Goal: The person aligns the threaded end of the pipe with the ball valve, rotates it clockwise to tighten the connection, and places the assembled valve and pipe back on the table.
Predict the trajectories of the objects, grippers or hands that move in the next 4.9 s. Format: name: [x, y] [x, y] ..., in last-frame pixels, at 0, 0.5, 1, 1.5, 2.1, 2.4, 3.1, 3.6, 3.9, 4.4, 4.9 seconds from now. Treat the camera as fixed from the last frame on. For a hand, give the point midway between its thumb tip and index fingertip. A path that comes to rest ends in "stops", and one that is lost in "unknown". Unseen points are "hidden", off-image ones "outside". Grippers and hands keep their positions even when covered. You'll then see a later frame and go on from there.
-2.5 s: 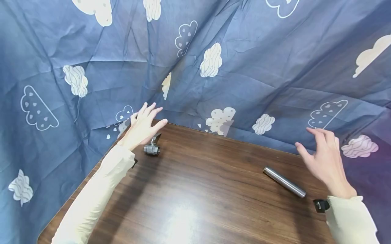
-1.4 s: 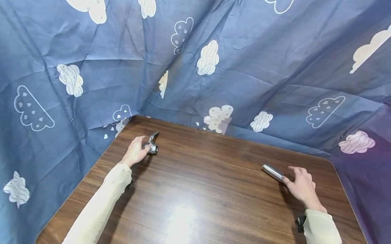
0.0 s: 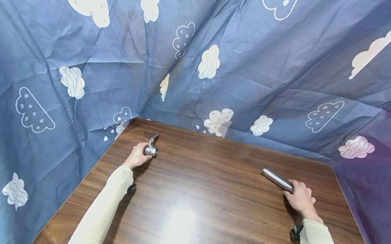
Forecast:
metal ball valve with lever handle: [150, 151] [150, 151] [149, 151] [149, 153] [149, 153] [149, 153] [149, 151] [149, 146] [151, 144] [151, 142] [155, 138]
threaded steel pipe: [280, 182] [280, 182] [280, 182] [280, 182] [281, 182] [281, 182] [282, 180] [286, 178] [290, 175] [290, 172] [289, 169]
left hand: [156, 150] [155, 150] [155, 151] [155, 153] [155, 154] [156, 154] [156, 152] [157, 147] [157, 145] [158, 143] [161, 139]
right hand: [293, 185] [292, 185] [292, 186] [292, 187] [293, 187] [293, 186] [295, 185] [295, 183] [297, 181] [298, 180] [296, 178]

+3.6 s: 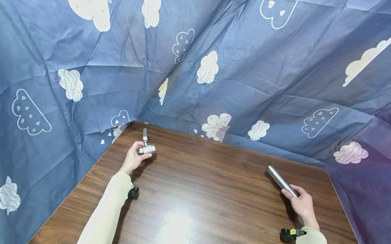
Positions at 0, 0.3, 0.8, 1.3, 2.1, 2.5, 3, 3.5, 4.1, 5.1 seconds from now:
metal ball valve with lever handle: [147, 149] [148, 147] [149, 145] [153, 141] [159, 139] [166, 141] [171, 143] [177, 147] [181, 149] [192, 151]
threaded steel pipe: [283, 182] [286, 179] [287, 176] [285, 173] [281, 168] [276, 168] [270, 166] [264, 165] [257, 163] [250, 162]
left hand: [154, 151] [155, 149] [156, 146] [159, 143] [166, 140] [173, 141] [178, 143] [183, 145] [187, 146] [197, 149]
right hand: [292, 187] [293, 186] [294, 185] [293, 182] [290, 176] [286, 175] [281, 173] [275, 171] [269, 169] [263, 168]

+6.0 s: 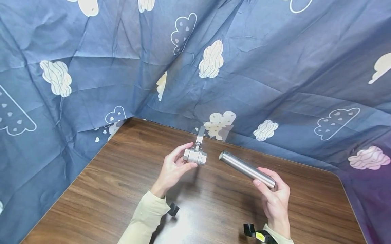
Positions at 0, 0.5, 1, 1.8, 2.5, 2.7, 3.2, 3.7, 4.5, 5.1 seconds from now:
threaded steel pipe: [247, 169] [242, 172] [239, 172] [237, 174] [237, 174] [237, 174] [236, 174] [237, 174] [237, 173] [235, 171]
right hand: [263, 176] [258, 177] [255, 178] stops

